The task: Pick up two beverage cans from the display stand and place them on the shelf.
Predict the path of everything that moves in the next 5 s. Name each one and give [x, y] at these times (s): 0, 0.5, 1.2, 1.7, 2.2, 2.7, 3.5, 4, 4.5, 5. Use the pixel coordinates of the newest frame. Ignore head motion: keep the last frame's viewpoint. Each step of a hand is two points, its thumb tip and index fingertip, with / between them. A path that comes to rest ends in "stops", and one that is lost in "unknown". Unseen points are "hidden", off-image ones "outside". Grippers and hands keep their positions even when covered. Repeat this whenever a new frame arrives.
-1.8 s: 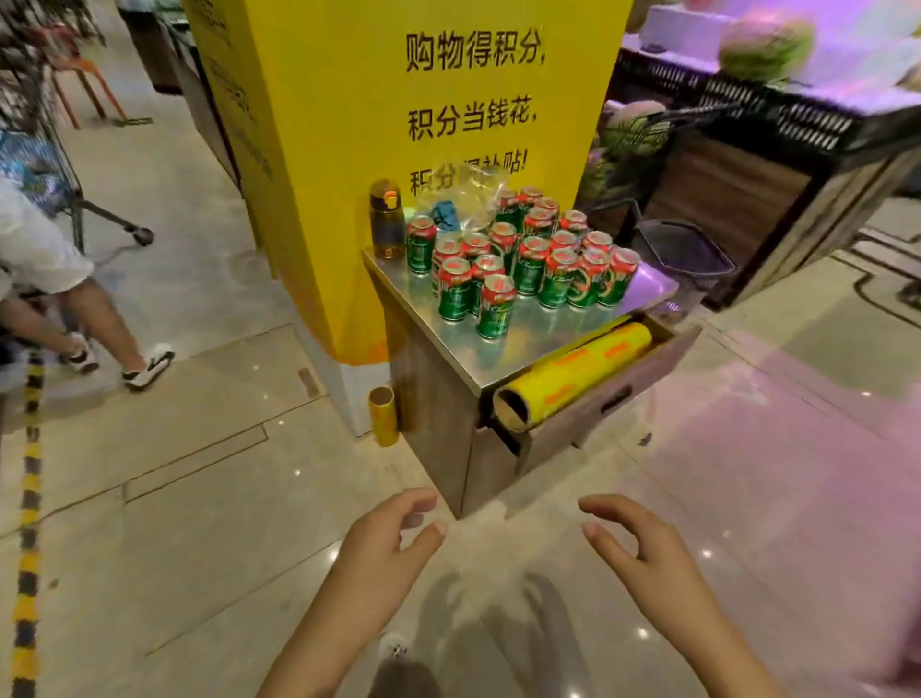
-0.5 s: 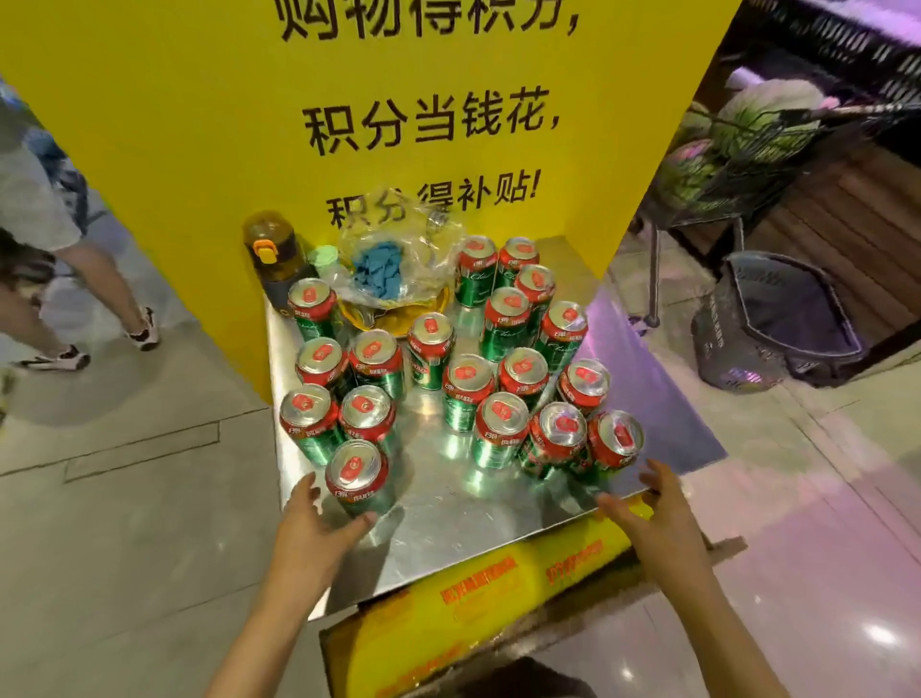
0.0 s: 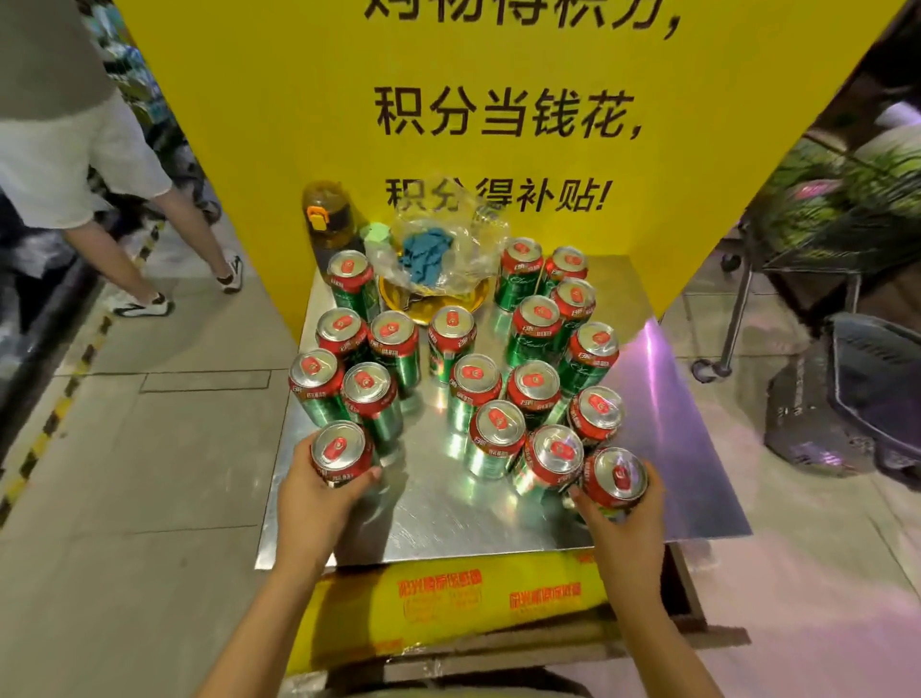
green and red Tsingtao can: [344, 458] [305, 513] outside hidden hidden hidden hidden hidden hidden hidden
green and red Tsingtao can: [612, 482] [626, 521] outside outside outside hidden hidden hidden hidden hidden
left hand: [384, 474]/[341, 438] [339, 524]/[297, 478] outside unknown
right hand: [572, 492]/[619, 457] [583, 535]/[642, 482] outside outside outside unknown

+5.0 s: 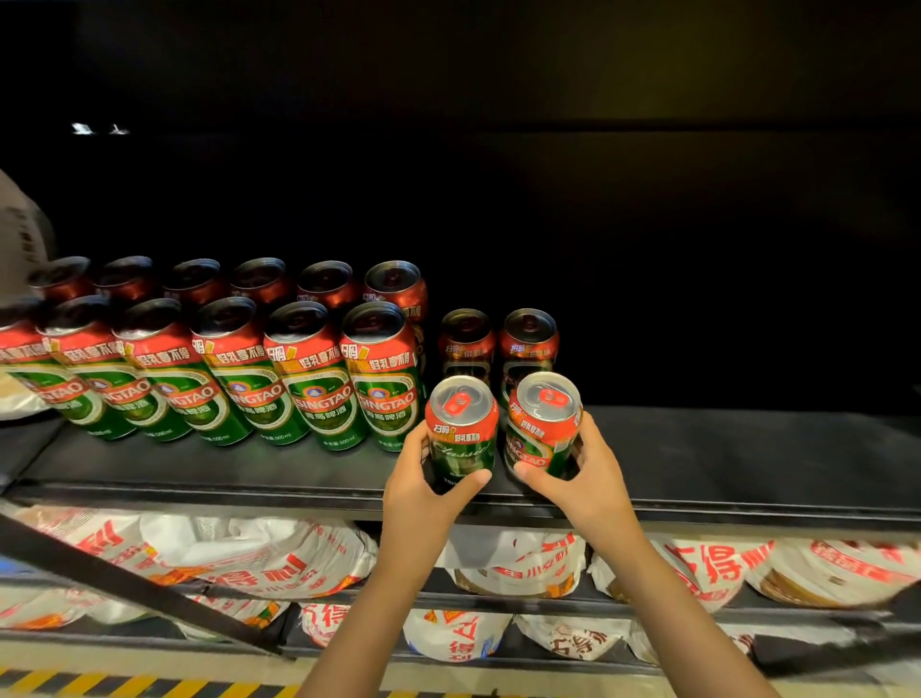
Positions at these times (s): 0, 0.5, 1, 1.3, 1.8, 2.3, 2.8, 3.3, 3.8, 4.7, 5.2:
green and red Tsingtao can: [462, 430] [468, 430] [465, 428] [460, 429] [457, 431] [463, 430] [463, 429] [464, 414] [462, 404] [459, 403] hidden
green and red Tsingtao can: [543, 427] [541, 429] [538, 427] [538, 427] [536, 429] [536, 428] [535, 428] [533, 413] [532, 404] [525, 404] hidden
left hand: [486, 473]/[442, 422] [485, 471]/[447, 420] [484, 469]/[446, 420] [488, 467]/[438, 423] [477, 472]/[430, 424] [492, 464]/[436, 429] [479, 474]/[439, 429] [481, 459]/[437, 425] [479, 447]/[429, 413] [473, 504]/[469, 467] outside
right hand: [510, 467]/[544, 407] [511, 470]/[552, 405] [514, 468]/[542, 408] [509, 466]/[544, 406] [514, 467]/[541, 410] [516, 468]/[541, 409] [513, 475]/[538, 415] [512, 461]/[550, 408] [510, 450]/[545, 397] [630, 564]/[640, 518] outside

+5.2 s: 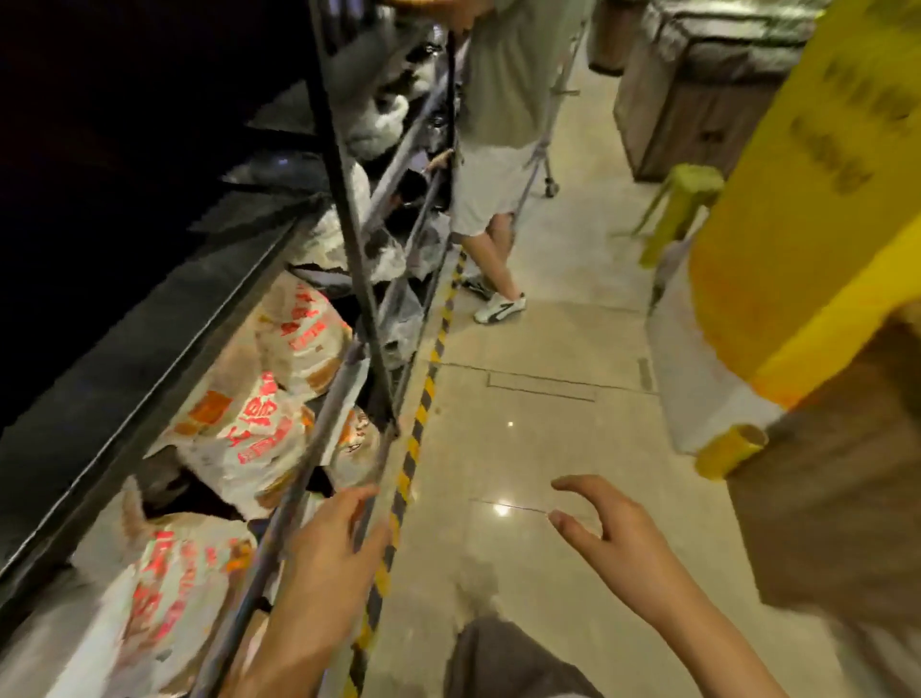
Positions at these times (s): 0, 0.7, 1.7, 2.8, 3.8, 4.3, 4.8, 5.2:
green and red Tsingtao can: hidden outside outside outside outside [722, 638] [439, 545] [238, 569]
green and red Tsingtao can: hidden outside outside outside outside [763, 485] [486, 411] [297, 402]
left hand: [385, 511]/[381, 480] outside outside outside outside [744, 606]/[715, 617] [473, 495]/[388, 529] [251, 517]/[182, 556]
right hand: [548, 510]/[545, 479] outside outside outside outside [851, 511]/[725, 456] [524, 423]/[454, 399] [306, 422]/[271, 380]

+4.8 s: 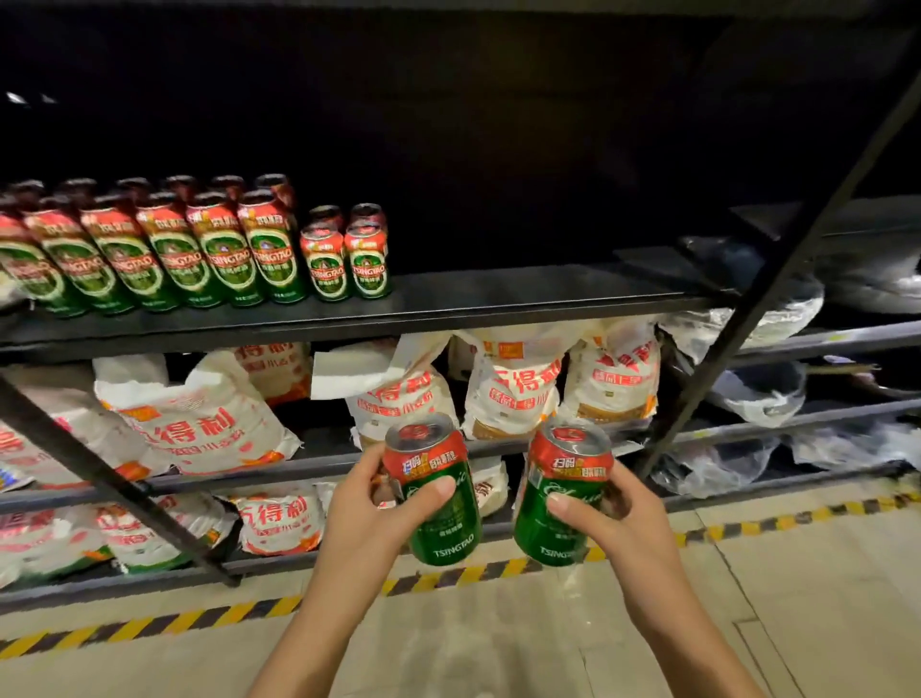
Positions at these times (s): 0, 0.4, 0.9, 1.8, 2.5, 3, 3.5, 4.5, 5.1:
green and red Tsingtao can: [432, 489] [392, 361] [406, 270] [435, 232] [436, 249] [434, 252] [433, 249] stops
green and red Tsingtao can: [561, 491] [499, 341] [479, 268] [476, 236] [476, 245] stops
left hand: [466, 485]/[426, 442] [410, 367]/[383, 351] [420, 293]/[404, 266] [453, 252]/[430, 225] [453, 276]/[429, 255] [451, 283]/[425, 257] [450, 281]/[419, 250] [445, 281]/[419, 249] [445, 274]/[417, 251]
right hand: [553, 514]/[555, 456] [486, 371]/[500, 335] [473, 300]/[486, 272] [468, 265]/[478, 238] [465, 282]/[479, 253] [466, 283]/[480, 247] [467, 284]/[487, 243] [463, 285]/[478, 254] [465, 280]/[479, 251]

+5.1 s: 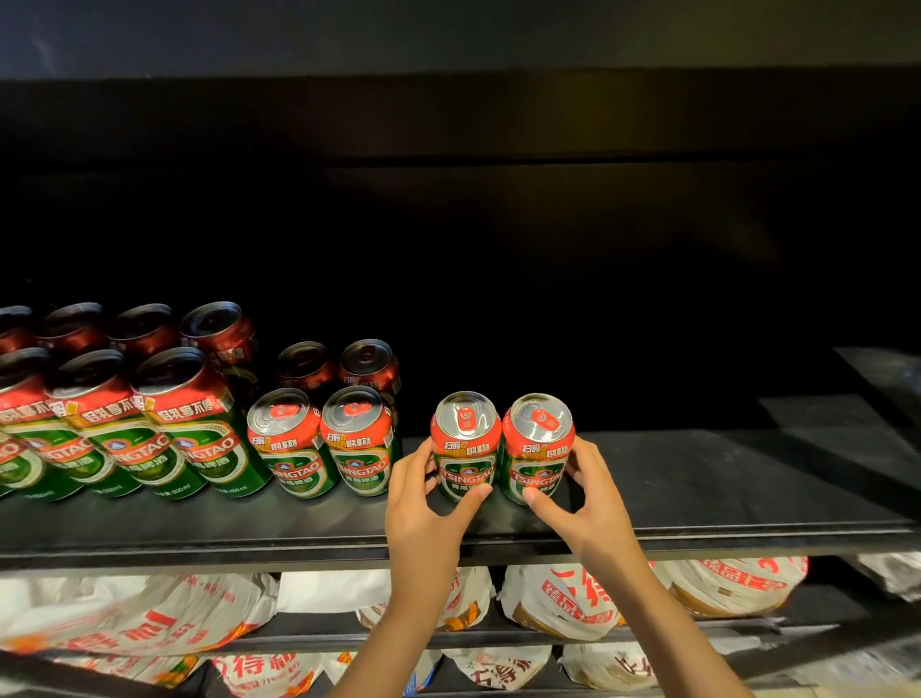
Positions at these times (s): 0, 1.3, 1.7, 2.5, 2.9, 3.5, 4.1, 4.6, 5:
green and red Tsingtao can: [466, 445] [439, 397] [440, 393] [439, 392] [437, 392] [430, 392] hidden hidden hidden
green and red Tsingtao can: [537, 448] [500, 397] [499, 389] [500, 390] [498, 388] [492, 389] hidden hidden hidden
left hand: [487, 488]/[443, 438] [451, 430]/[420, 419] [455, 424]/[420, 418] [466, 430]/[413, 417] [463, 428]/[409, 412] [488, 503]/[467, 459] outside unknown
right hand: [522, 490]/[547, 433] [489, 437]/[511, 399] [483, 430]/[508, 390] [486, 430]/[513, 395] [484, 429]/[512, 392] [555, 504]/[576, 460] unknown

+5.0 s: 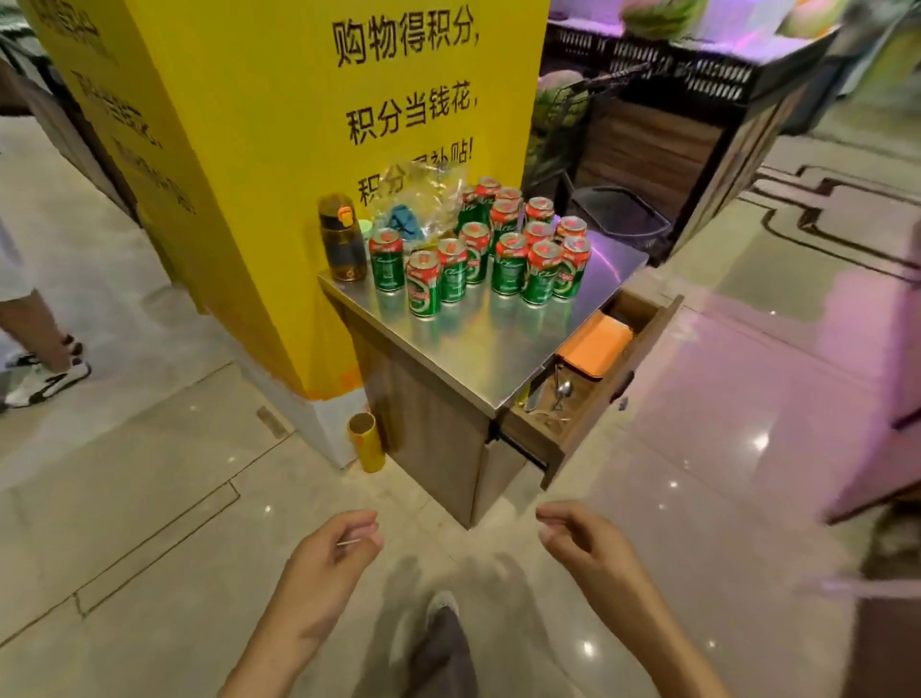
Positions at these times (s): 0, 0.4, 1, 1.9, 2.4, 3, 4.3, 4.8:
green and red Tsingtao can: [540, 272] [540, 272] [540, 272] [541, 269] [530, 297] [427, 441] hidden hidden
green and red Tsingtao can: [570, 268] [570, 268] [570, 268] [574, 266] [576, 278] [483, 341] hidden hidden
left hand: [382, 537]/[385, 517] [507, 342]/[506, 338] [552, 282]/[554, 271] [564, 260]/[533, 257] [557, 284]/[523, 278] [446, 417]/[405, 417] unknown
right hand: [538, 528]/[530, 514] [598, 370]/[592, 356] [600, 274]/[599, 265] [569, 269]/[572, 251] [575, 285]/[571, 260] [507, 342]/[466, 327] unknown

